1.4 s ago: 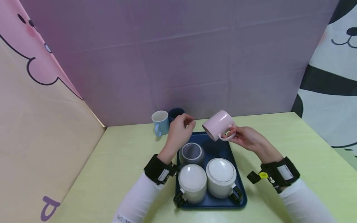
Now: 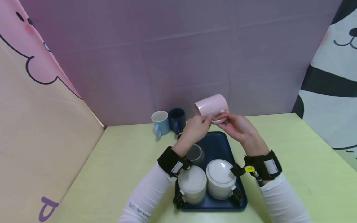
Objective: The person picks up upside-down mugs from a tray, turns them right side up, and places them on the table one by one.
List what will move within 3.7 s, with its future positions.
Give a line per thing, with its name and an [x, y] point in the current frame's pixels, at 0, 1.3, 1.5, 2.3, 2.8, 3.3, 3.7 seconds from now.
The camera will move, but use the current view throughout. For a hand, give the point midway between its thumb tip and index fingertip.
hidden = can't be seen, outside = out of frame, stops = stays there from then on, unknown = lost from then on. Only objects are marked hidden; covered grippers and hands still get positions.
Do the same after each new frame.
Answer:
pink mug: [211, 107] [209, 107] [208, 107] [208, 105] [208, 104] [202, 101] [195, 102]
left hand: [211, 122] [205, 114] [205, 114] [206, 112] [205, 110] [199, 109] [194, 110]
right hand: [222, 110] [216, 116] [215, 117] [210, 119] [212, 119] [216, 119] [223, 119]

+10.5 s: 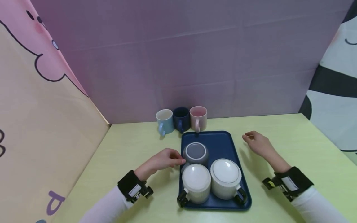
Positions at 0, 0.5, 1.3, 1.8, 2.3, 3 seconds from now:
gray mug with white inside: [196, 154] [196, 154] [195, 152] [195, 152] [196, 146] [200, 119]
left hand: [184, 162] [188, 166] [188, 164] [187, 161] [188, 151] [192, 127]
right hand: [245, 135] [238, 133] unknown

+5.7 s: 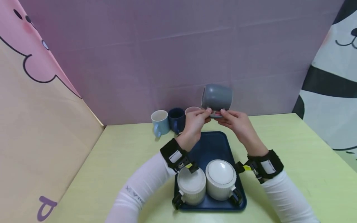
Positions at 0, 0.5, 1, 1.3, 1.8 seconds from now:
left hand: [213, 110] [216, 111] [219, 114] [219, 116] [219, 118]
right hand: [221, 111] [224, 110] [229, 109] stops

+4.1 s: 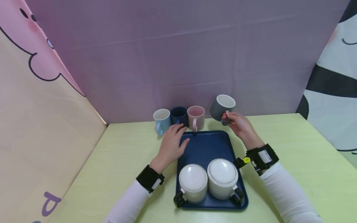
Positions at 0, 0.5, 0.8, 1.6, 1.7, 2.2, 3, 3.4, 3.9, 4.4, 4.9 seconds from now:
gray mug with white inside: [223, 108] [219, 111] [218, 111] [215, 114] [215, 115] stops
left hand: [188, 133] [183, 134] [180, 134] [172, 136] [171, 136] [165, 137] [157, 137] [154, 138] [150, 138] [151, 138] [156, 135]
right hand: [227, 113] [222, 115] [221, 116] [217, 118] [217, 118] [215, 119] [214, 120] [214, 120] [214, 121] [215, 121] [221, 121]

